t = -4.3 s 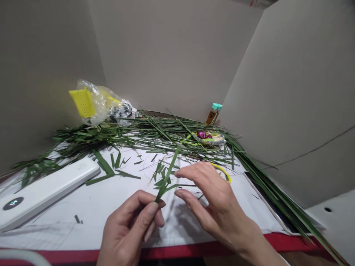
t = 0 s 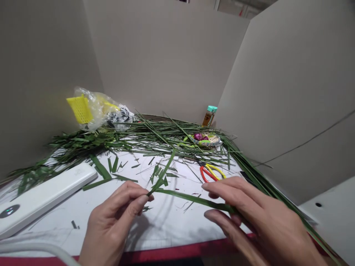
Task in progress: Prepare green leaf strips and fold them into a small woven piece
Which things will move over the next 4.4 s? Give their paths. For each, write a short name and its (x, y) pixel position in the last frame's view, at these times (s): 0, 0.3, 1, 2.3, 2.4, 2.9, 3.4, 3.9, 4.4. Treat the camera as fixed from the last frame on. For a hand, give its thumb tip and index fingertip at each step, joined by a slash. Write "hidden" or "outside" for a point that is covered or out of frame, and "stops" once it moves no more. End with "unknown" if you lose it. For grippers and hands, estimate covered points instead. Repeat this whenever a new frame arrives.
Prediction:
split green leaf strip: (157, 189) (158, 198) (153, 200) (160, 183) (161, 184) (168, 197) (165, 196) stops
left hand: (147, 195)/(149, 205) (147, 201)/(146, 221) (149, 194)/(147, 213) (157, 191)/(158, 196) (159, 193)/(161, 196) (167, 205)/(169, 214) (161, 204)/(168, 211) (163, 202)/(168, 205) (160, 205)/(165, 206)
right hand: (212, 208)/(202, 192) (228, 197)/(216, 198) (201, 207)/(193, 220) (189, 203)/(178, 197) (186, 205)/(174, 196) (179, 204)/(169, 207) (173, 212)/(160, 202) (177, 206)/(162, 195) (173, 205)/(162, 205)

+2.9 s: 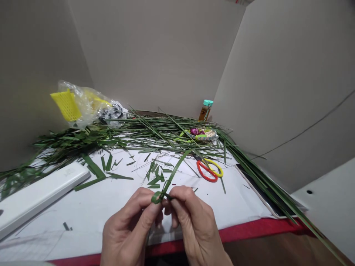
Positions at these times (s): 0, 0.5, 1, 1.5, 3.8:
split green leaf strip: (163, 194) (159, 193) (161, 191) (160, 191) (155, 192)
left hand: (162, 202)/(164, 212) (156, 201)/(163, 208) (158, 199)/(163, 202) (155, 202)/(160, 203) (152, 199)/(152, 209)
right hand: (174, 200)/(164, 204) (168, 209)/(155, 199) (172, 202)/(156, 192) (168, 201)/(157, 203) (171, 223)/(158, 229)

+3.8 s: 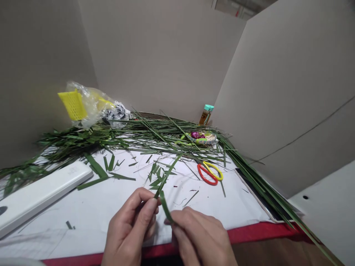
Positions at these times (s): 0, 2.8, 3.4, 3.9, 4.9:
split green leaf strip: (161, 192) (161, 192) (158, 184) (149, 188) (163, 197)
left hand: (158, 199)/(158, 209) (155, 196)/(156, 200) (152, 195)/(149, 206) (141, 198)/(141, 214) (159, 202)/(157, 215)
right hand: (177, 222)/(164, 228) (216, 225)/(204, 224) (195, 174)/(185, 172) (186, 187)/(172, 191) (173, 194)/(172, 204)

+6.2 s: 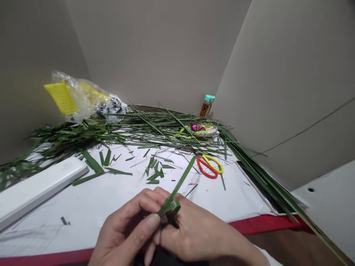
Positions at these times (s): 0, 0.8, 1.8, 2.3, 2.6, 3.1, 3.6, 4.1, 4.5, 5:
split green leaf strip: (169, 202) (154, 190) (157, 188) (165, 202) (168, 212) (168, 212) (165, 208) (163, 201) (161, 195) (164, 197)
right hand: (154, 231)/(146, 231) (167, 205)/(164, 207) (177, 211)/(166, 209) (187, 216)/(172, 226) (178, 217)/(177, 240) (180, 217)/(174, 227) (167, 220)/(161, 227) (169, 202)/(167, 182) (168, 197)/(163, 190) (169, 190)/(163, 190)

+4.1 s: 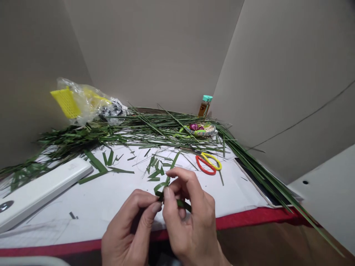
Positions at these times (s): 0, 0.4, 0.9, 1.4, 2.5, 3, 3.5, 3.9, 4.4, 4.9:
split green leaf strip: (163, 192) (160, 187) (163, 188) (164, 191) (167, 191) (166, 194) (163, 190) (157, 192) (153, 199) (158, 197)
left hand: (158, 200)/(162, 209) (155, 202)/(160, 211) (155, 200)/(161, 207) (158, 201)/(163, 206) (156, 200)/(161, 204) (157, 201)/(160, 208) (161, 197)/(161, 201) (155, 199)/(154, 205) (149, 199)/(148, 206) (155, 200)/(154, 198)
right hand: (168, 193)/(165, 175) (167, 188)/(162, 182) (166, 181)/(162, 182) (172, 183)/(167, 182) (175, 183)/(173, 185) (171, 184)/(164, 185) (169, 194)/(156, 180) (163, 211)/(152, 209) (166, 220)/(170, 245) (163, 206)/(160, 214)

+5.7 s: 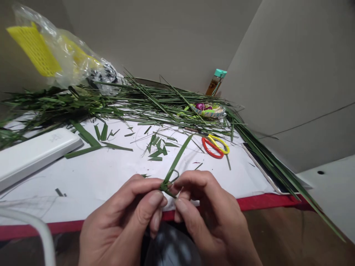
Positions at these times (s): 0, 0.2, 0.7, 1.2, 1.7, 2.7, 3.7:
left hand: (159, 191)/(156, 189) (165, 189)/(160, 186) (167, 192)/(162, 193) (164, 188)/(163, 199) (164, 187)/(165, 195) (167, 187)/(169, 198) (169, 195)/(166, 191)
right hand: (179, 195)/(173, 191) (170, 192)/(170, 188) (168, 195)/(167, 188) (179, 196)/(168, 193) (182, 194)/(170, 189) (179, 190)/(169, 193) (184, 199)/(176, 215)

